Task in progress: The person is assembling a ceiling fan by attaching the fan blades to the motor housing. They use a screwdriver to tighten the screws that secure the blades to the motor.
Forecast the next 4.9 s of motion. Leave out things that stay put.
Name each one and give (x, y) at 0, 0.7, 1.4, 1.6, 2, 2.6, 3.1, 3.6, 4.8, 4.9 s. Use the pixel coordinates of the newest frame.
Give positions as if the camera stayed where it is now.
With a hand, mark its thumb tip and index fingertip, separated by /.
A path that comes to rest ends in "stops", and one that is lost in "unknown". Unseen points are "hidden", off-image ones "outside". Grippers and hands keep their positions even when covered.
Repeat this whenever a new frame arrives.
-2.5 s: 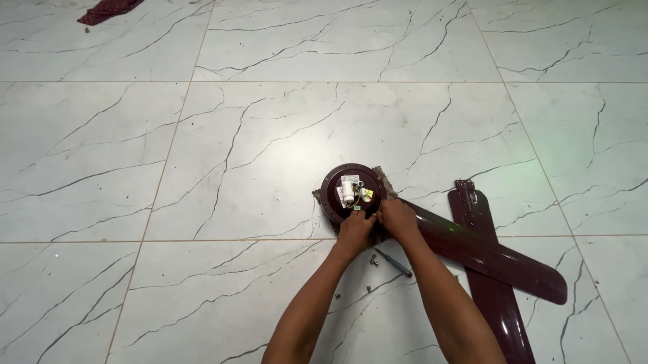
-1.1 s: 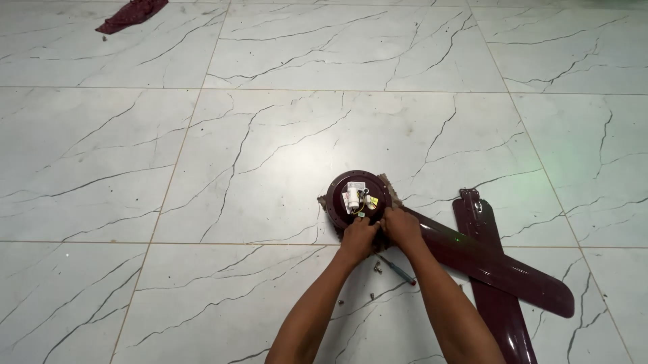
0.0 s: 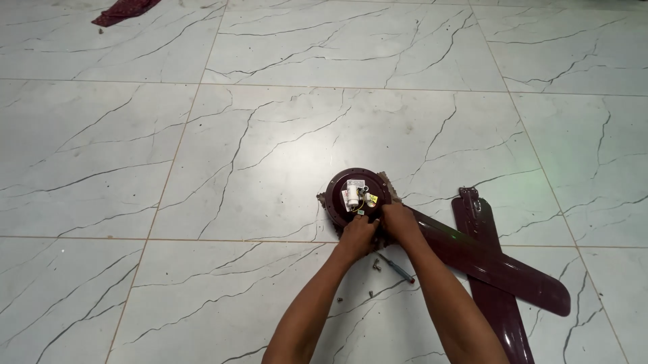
blue-handled screwdriver: (395, 267) (395, 267) (399, 268) (401, 271) (398, 235) (398, 221) (398, 221) (397, 222) (389, 203) (389, 202)
right hand: (382, 219)/(386, 216) (381, 219)/(386, 219) (391, 272)/(393, 256) (394, 271)/(395, 257) (390, 233)/(392, 232) (398, 224)/(394, 218) (398, 225)/(396, 219) (397, 226)/(396, 218) (383, 203)/(391, 194) (381, 200)/(390, 190)

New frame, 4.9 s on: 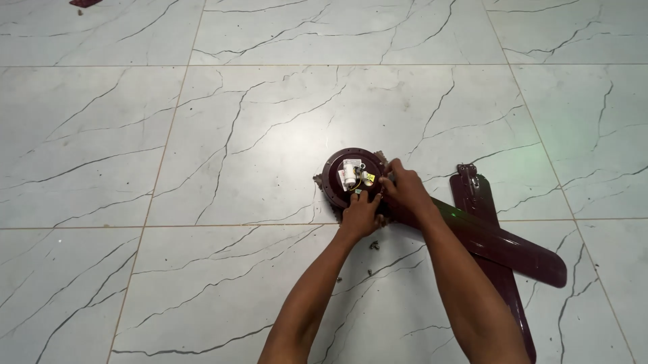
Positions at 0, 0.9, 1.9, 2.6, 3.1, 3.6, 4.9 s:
left hand: (380, 218)/(379, 194) (381, 200)/(376, 199) (378, 193)/(379, 185) stops
right hand: (380, 179)/(388, 169) (373, 185)/(383, 178) (381, 184)/(384, 176) (382, 196)/(379, 185) (383, 192)/(391, 186) (381, 193)/(391, 184) (377, 188)/(386, 174)

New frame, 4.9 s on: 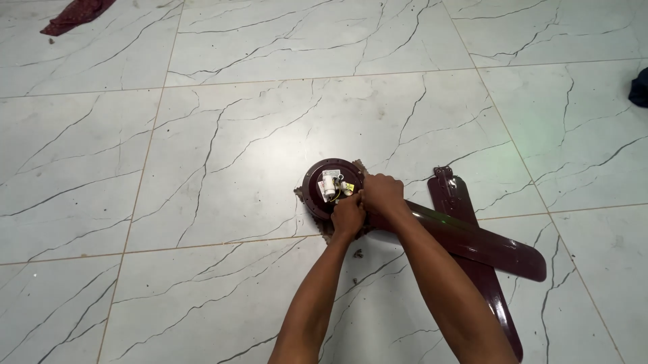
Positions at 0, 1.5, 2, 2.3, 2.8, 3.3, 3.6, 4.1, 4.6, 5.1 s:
right hand: (363, 197)/(370, 182) (364, 194)/(357, 187) (358, 186)/(366, 181) (360, 189)/(362, 179) (357, 188)/(367, 183) (366, 190)/(355, 172) (368, 193)/(359, 182) (362, 192)/(365, 184) (363, 192)/(357, 180) (360, 188)/(364, 181)

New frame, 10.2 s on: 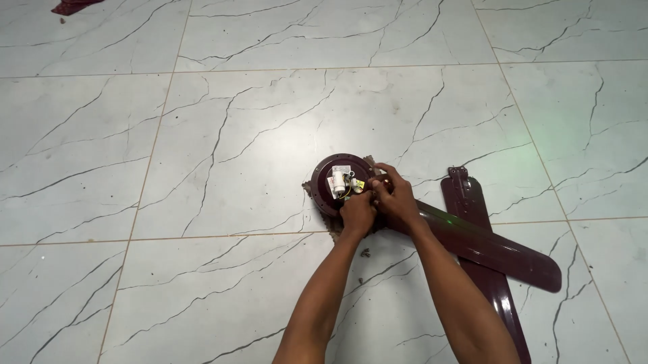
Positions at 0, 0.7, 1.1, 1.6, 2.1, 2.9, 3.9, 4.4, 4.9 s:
right hand: (376, 182)/(376, 165) (375, 183)/(379, 177) (377, 189)/(379, 184) (378, 187)/(382, 178) (377, 178)/(373, 175) (384, 179)/(379, 184) (383, 193)/(380, 190) (380, 191)/(379, 187) (382, 188)/(382, 184)

